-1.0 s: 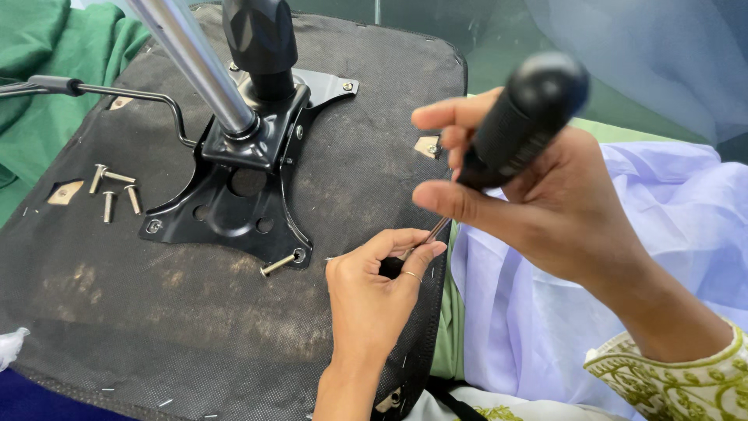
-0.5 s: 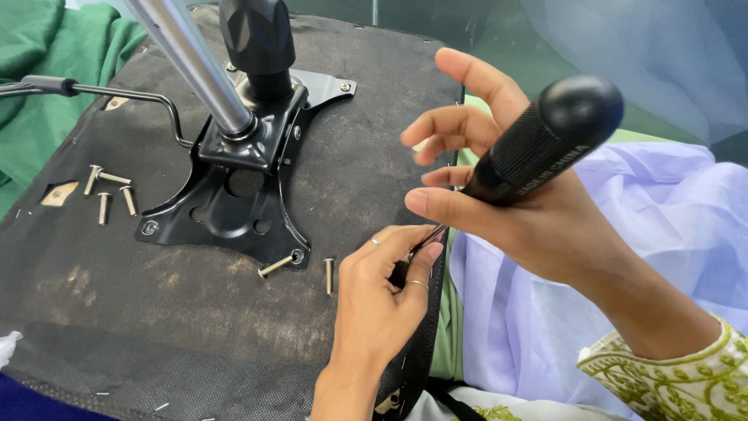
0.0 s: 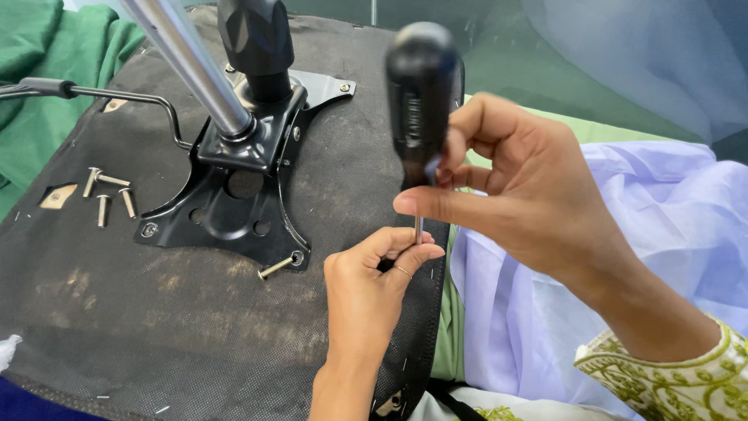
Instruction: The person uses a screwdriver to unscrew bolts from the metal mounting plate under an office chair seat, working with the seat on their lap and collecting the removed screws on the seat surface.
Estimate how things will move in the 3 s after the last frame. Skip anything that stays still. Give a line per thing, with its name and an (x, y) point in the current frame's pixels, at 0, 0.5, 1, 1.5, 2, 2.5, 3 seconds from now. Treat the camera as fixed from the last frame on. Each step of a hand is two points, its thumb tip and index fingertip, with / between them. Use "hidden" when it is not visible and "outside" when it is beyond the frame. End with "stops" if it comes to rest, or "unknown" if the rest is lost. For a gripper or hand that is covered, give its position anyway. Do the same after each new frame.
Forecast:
black-handled screwdriver: (421, 129) (399, 148) (444, 130) (486, 142) (488, 120) (486, 115) (433, 126)
left hand: (435, 249)/(424, 236) (430, 244)/(412, 241) (432, 242)/(420, 227) (437, 245)/(424, 230) (433, 243)/(425, 223) (419, 246)/(433, 225) (426, 243)/(423, 224)
right hand: (408, 209)/(441, 162) (407, 225)/(401, 162) (413, 205)/(414, 142) (418, 218)/(426, 112) (432, 182)/(445, 126) (454, 178)/(465, 55) (439, 210)/(441, 110)

